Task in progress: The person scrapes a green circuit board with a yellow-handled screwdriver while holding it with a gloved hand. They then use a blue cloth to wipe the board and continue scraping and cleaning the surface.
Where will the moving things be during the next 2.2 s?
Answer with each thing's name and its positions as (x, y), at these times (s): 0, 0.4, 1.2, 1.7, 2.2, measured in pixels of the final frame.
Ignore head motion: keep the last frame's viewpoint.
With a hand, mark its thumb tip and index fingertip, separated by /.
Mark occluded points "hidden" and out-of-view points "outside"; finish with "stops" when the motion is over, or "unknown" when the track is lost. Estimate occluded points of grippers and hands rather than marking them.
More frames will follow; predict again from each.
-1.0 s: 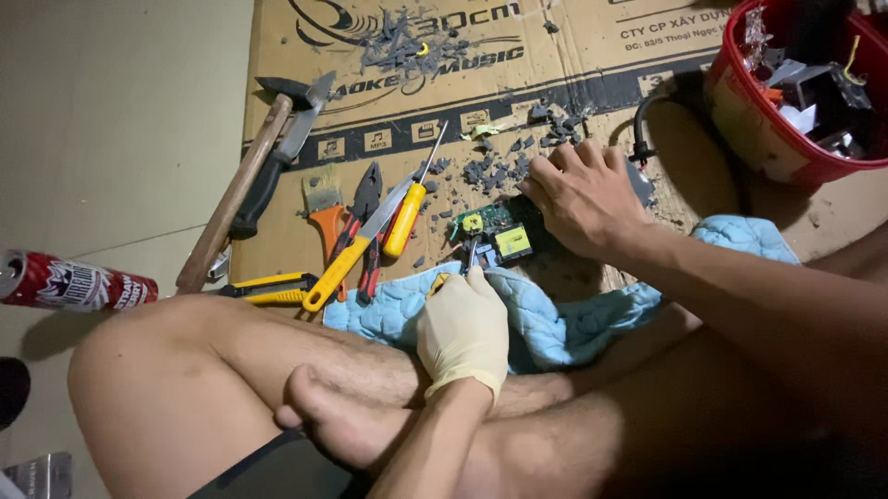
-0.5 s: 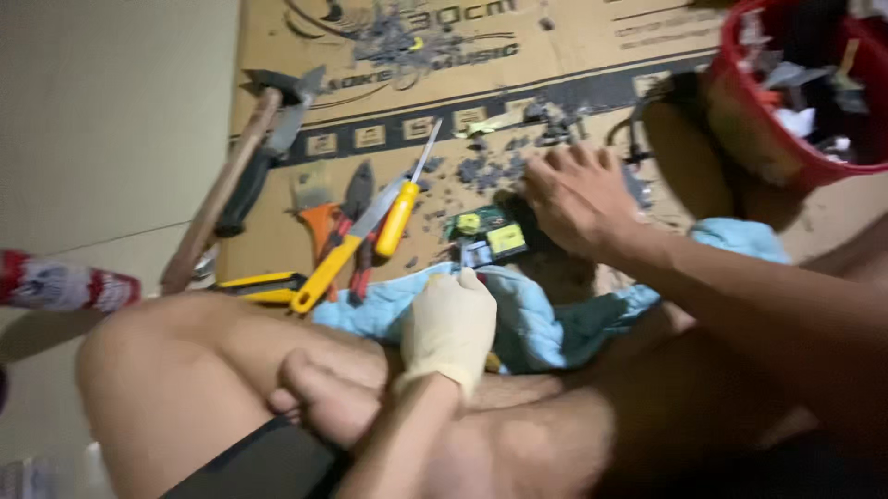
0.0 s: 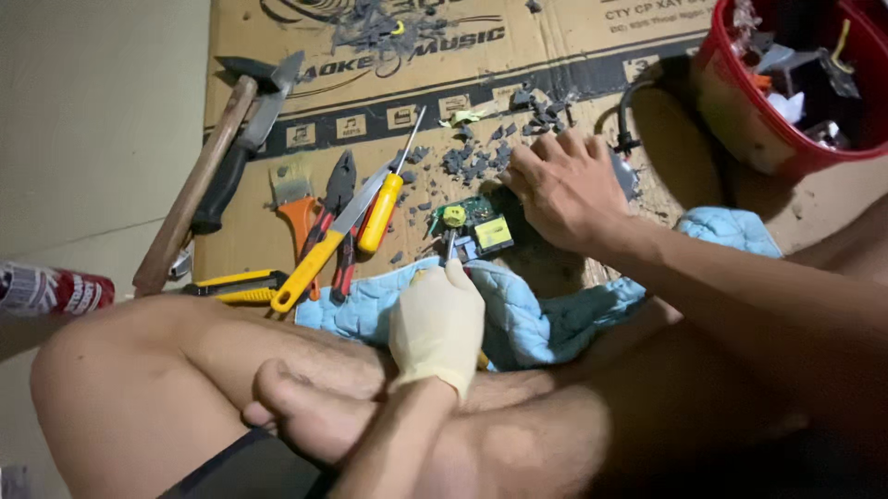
yellow-handled metal scraping tool: (450, 254) (452, 251) (446, 251) (448, 253) (413, 238)
left hand: (453, 258)/(453, 293) (465, 261)/(474, 287) (448, 257)/(445, 290) (445, 260)/(438, 296) (386, 237)/(385, 264)

